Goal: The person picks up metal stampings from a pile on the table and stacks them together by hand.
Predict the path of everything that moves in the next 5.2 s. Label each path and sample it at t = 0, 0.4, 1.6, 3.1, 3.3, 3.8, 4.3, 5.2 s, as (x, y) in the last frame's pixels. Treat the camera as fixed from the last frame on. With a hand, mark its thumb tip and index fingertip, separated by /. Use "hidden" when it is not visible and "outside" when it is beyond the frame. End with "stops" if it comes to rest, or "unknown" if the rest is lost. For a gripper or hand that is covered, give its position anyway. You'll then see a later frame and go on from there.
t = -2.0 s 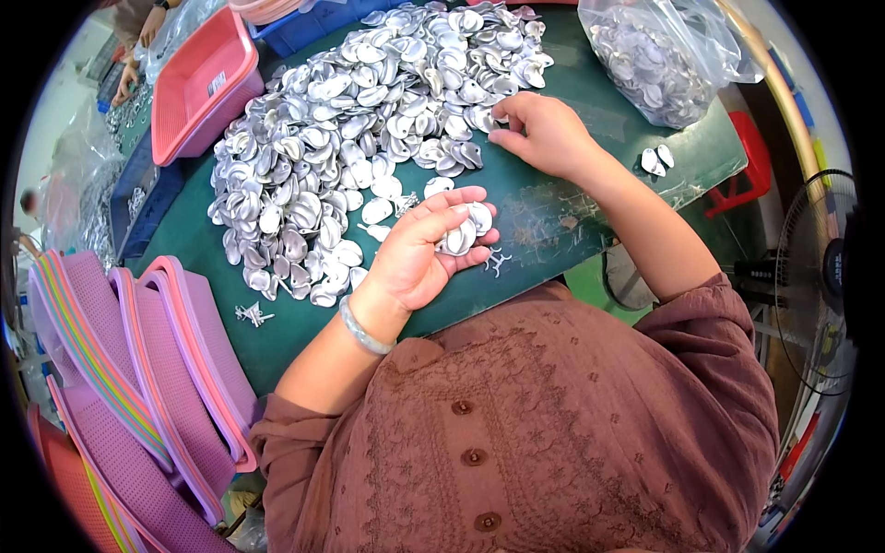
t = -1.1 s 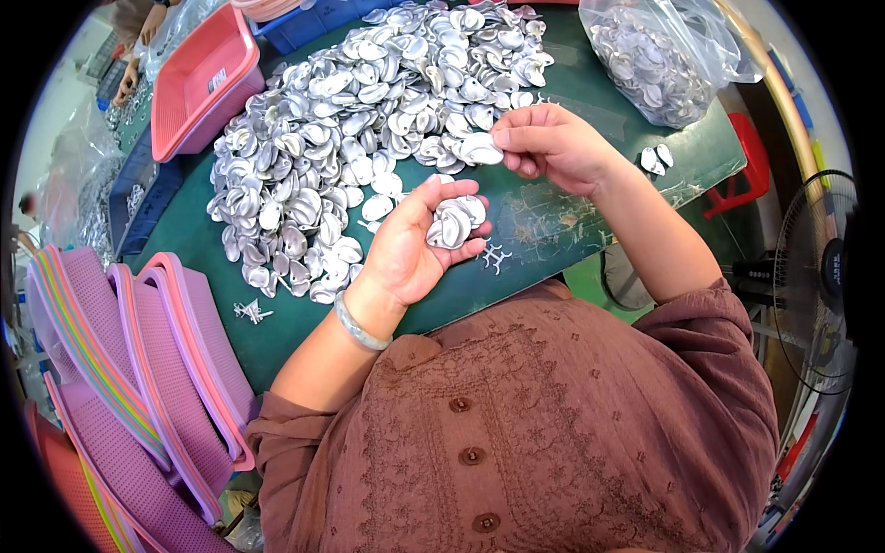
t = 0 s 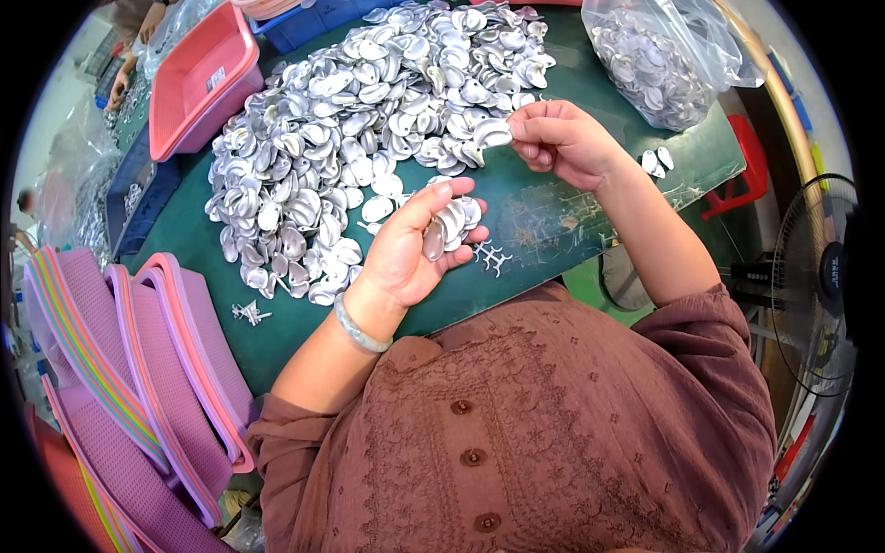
oval silver metal stamping: (494, 133) (472, 188) hidden hidden hidden hidden hidden hidden
oval silver metal stamping: hidden hidden hidden (481, 154) (480, 162) (468, 192) hidden hidden
left hand: (438, 188)/(469, 188) (429, 179)/(475, 187) (436, 191)/(468, 190) (435, 197)/(467, 196) (436, 195)/(470, 195) (458, 194)/(474, 193) (425, 187)/(476, 196) (437, 207)/(461, 201)
right hand: (514, 128)/(513, 135) (498, 178)/(495, 188) (506, 120)/(504, 128) (510, 150)/(506, 157) (509, 160)/(506, 165) (486, 187)/(485, 194) (478, 183)/(467, 184) (477, 150)/(479, 153)

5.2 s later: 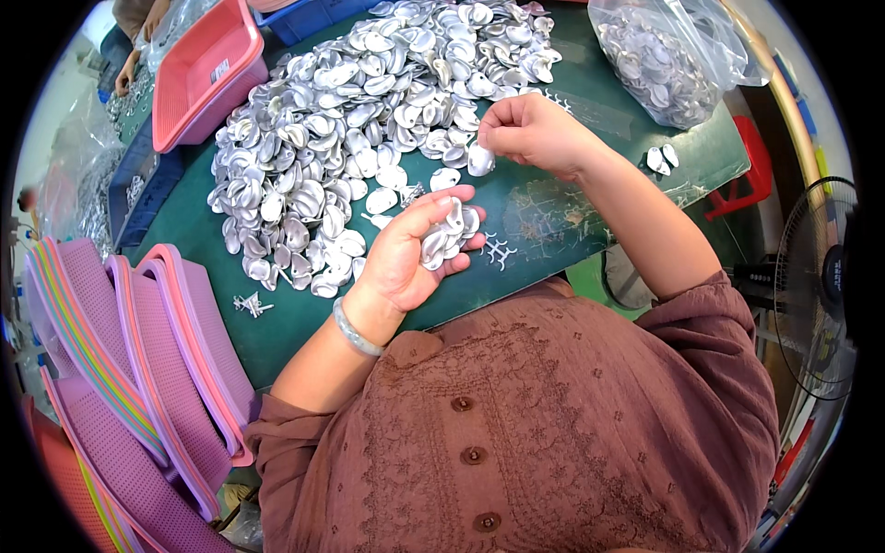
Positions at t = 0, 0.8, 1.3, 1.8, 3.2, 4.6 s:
stack of silver metal stampings: (449, 234) (453, 233) (446, 235) (440, 245) (435, 251) hidden
left hand: (442, 199)/(467, 194) (423, 178)/(478, 190) (445, 216)/(460, 196) (436, 226)/(457, 206) (412, 204)/(456, 208) outside
right hand: (483, 143)/(485, 146) (495, 156)/(493, 145) (471, 166)/(471, 144) (486, 177)/(474, 159) (465, 201)/(459, 206) (591, 192)/(583, 188)

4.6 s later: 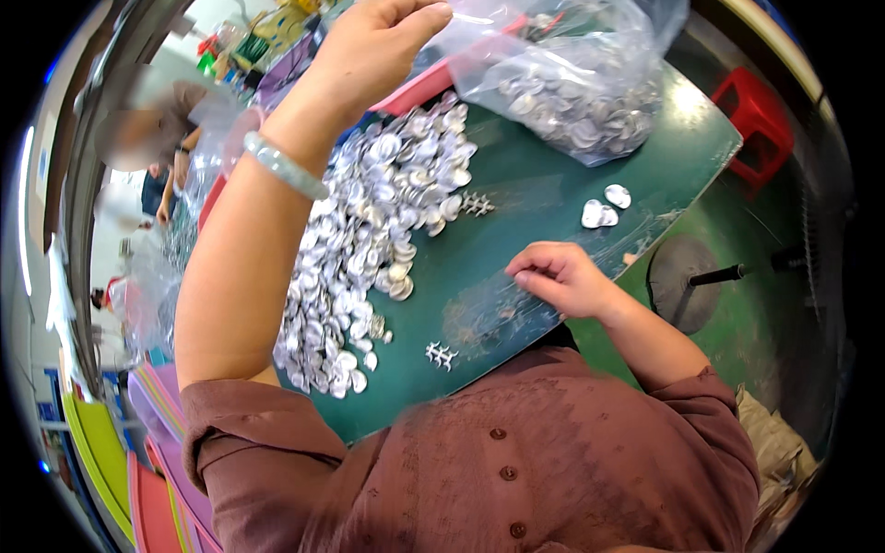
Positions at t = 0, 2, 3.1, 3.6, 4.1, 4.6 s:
oval silver metal stamping: hidden (412, 248) (394, 269) hidden hidden hidden
oval silver metal stamping: hidden hidden hidden (407, 234) (380, 287) (385, 290)
left hand: (438, 13)/(443, 9) (343, 314)/(378, 302) (355, 316)/(388, 304) (365, 319)/(394, 318) (366, 320)/(393, 314) (364, 318)/(397, 307)
right hand: (520, 280)/(513, 278) (422, 247)/(418, 241) (401, 263)/(412, 272) (414, 239)/(408, 231) (415, 290)/(389, 282) (396, 279)/(398, 286)

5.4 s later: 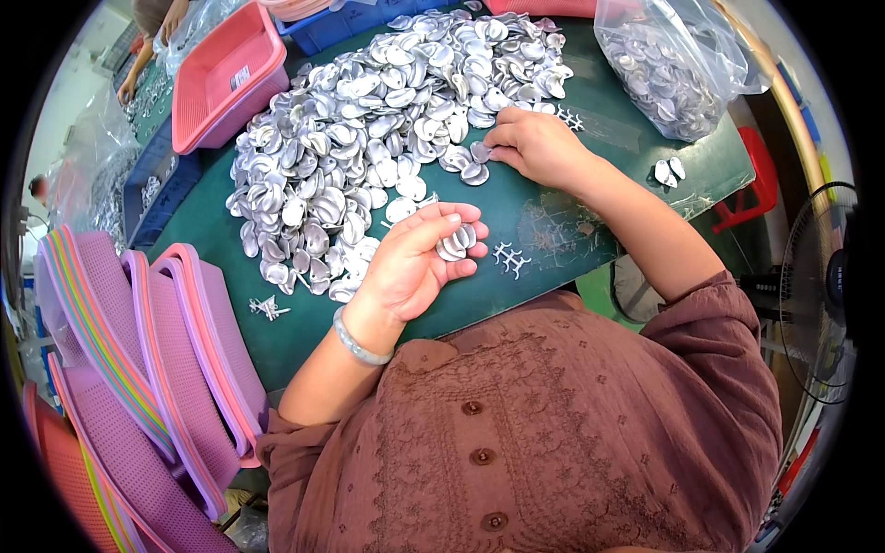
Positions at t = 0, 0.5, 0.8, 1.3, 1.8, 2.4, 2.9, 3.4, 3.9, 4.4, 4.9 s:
oval silver metal stamping: (481, 151) (476, 153) (464, 213) hidden hidden hidden hidden hidden hidden hidden hidden
left hand: (450, 217)/(472, 214) (436, 199)/(472, 202) (440, 202)/(473, 210) (454, 235)/(467, 216) (444, 205)/(472, 206) (446, 213)/(474, 221) (441, 207)/(472, 210) (441, 204)/(477, 221) (446, 221)/(468, 216) (424, 193)/(466, 193) (440, 209)/(466, 210)
right hand: (498, 153)/(492, 141) (487, 146)/(489, 157) (488, 164)/(482, 162) (490, 178)/(485, 163) (488, 161)/(487, 178) (477, 169)/(474, 154) (487, 149)/(485, 157) (476, 146)/(474, 136) (456, 112)/(454, 103) (467, 155)/(462, 163) (460, 141)/(471, 125)

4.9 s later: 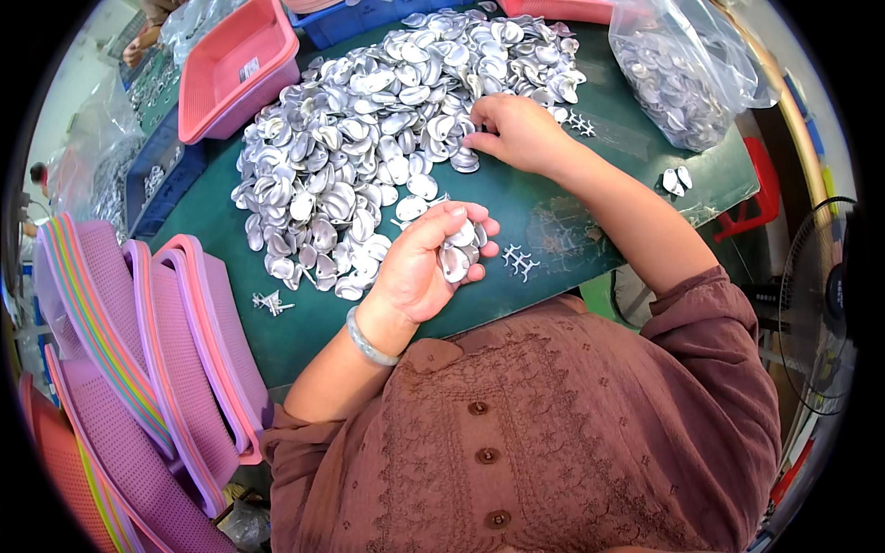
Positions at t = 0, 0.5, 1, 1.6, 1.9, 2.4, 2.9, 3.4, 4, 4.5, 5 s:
left hand: (453, 209)/(478, 211) (453, 210)/(478, 203) (450, 203)/(487, 213) (455, 220)/(479, 213) (446, 212)/(472, 196) (447, 217)/(472, 219) (441, 209)/(476, 210) (463, 224)/(478, 223) (466, 233)/(476, 221) (458, 236)/(468, 223) (451, 234)/(469, 231)
right hand: (472, 142)/(484, 125) (495, 130)/(492, 131) (494, 157)/(485, 153) (462, 120)/(454, 113) (468, 122)/(465, 125) (472, 143)/(471, 132) (484, 126)/(483, 135) (478, 158)/(477, 139) (479, 151)/(476, 144) (513, 193)/(519, 188) (516, 188)/(503, 175)

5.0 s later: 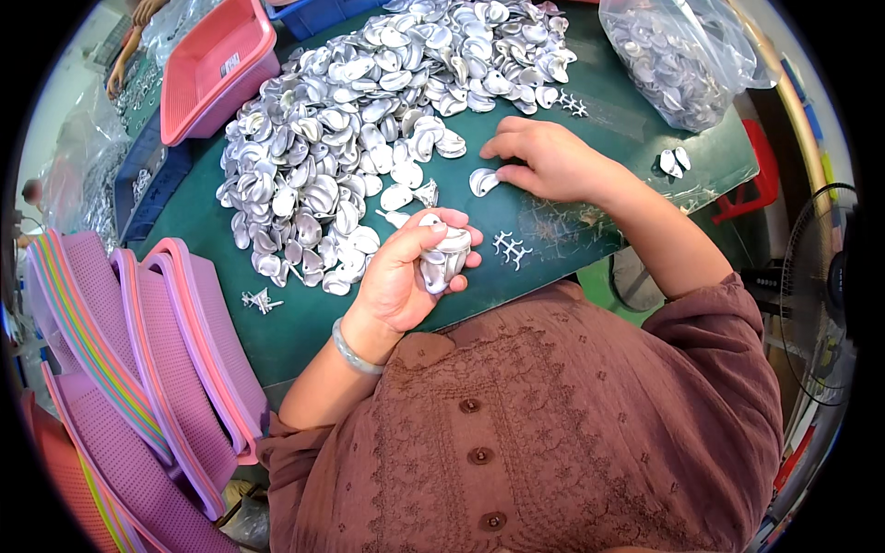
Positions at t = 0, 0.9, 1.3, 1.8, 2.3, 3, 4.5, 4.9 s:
oval silver metal stamping: (483, 181) (452, 241) hidden hidden hidden hidden hidden hidden
oval silver metal stamping: hidden hidden hidden hidden hidden hidden (444, 131) (462, 133)
left hand: (437, 223)/(456, 219) (421, 197)/(473, 207) (446, 215)/(470, 210) stops
right hand: (506, 173)/(492, 159) (495, 252)/(485, 238) (477, 159)/(474, 144) (470, 142)/(470, 134) (464, 140)/(465, 129) (473, 151)/(476, 140) (462, 137)/(454, 125) (468, 125)/(471, 137)

